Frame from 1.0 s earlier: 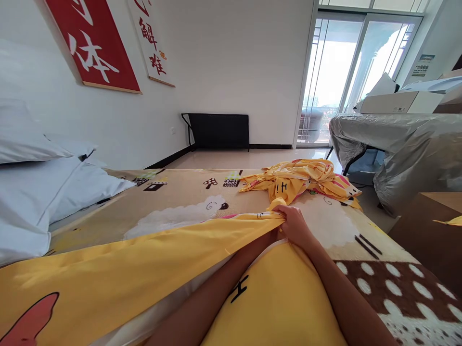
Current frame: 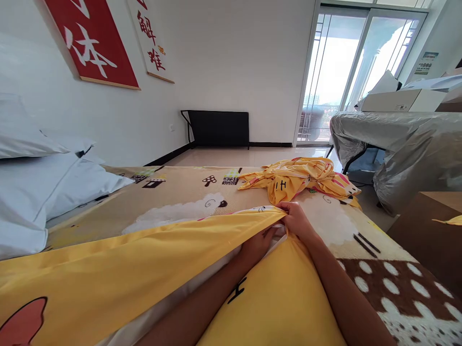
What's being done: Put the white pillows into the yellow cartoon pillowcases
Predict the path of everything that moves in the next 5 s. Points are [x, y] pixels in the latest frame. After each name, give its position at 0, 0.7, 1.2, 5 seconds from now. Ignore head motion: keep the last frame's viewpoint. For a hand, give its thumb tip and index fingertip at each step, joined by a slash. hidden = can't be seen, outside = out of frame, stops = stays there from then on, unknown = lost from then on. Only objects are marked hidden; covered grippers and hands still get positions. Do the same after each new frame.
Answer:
right hand: [278, 217]/[269, 214] [283, 219]/[271, 213] [280, 218]/[269, 214] [271, 226]/[270, 219]

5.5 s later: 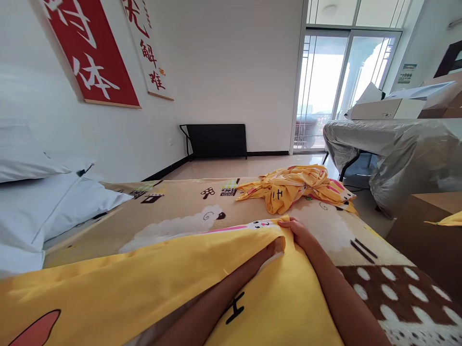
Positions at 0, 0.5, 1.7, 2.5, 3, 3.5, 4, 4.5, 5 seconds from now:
yellow cartoon rabbit pillowcase: [180, 274] [182, 264] [173, 273] outside hidden hidden hidden [78, 345] [140, 271]
white pillow: [155, 327] [178, 299] [178, 311] outside hidden hidden hidden outside outside
right hand: [278, 223]/[281, 221] [279, 218]/[278, 219] [281, 213]/[285, 214] [313, 143]/[299, 127] unknown

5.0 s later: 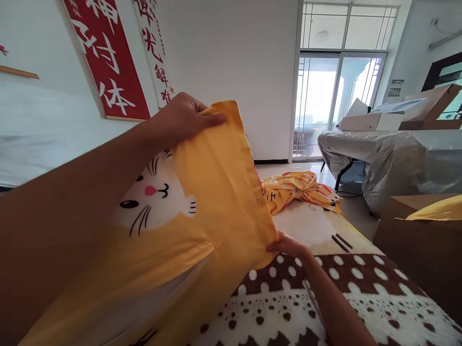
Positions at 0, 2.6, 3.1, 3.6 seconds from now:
yellow cartoon rabbit pillowcase: [159, 245] [148, 259] [149, 268] [142, 266]
white pillow: [159, 303] [179, 311] [201, 300] hidden
right hand: [267, 253]/[265, 248] [206, 310]/[201, 281] [244, 303]/[243, 298] [262, 289]/[268, 292]

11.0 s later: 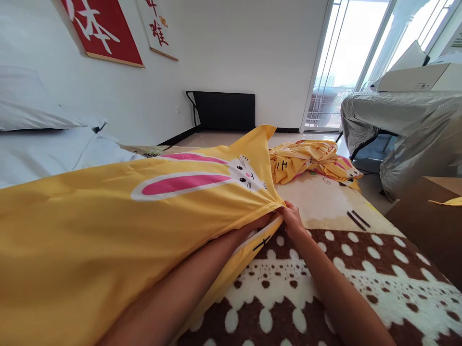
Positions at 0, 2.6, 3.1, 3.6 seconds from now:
yellow cartoon rabbit pillowcase: [137, 231] [143, 217] [148, 237] [141, 190]
white pillow: hidden [184, 250] [100, 247] hidden
right hand: [276, 205]/[275, 207] [280, 214]/[272, 207] [279, 213]/[279, 213] [263, 251]/[274, 248]

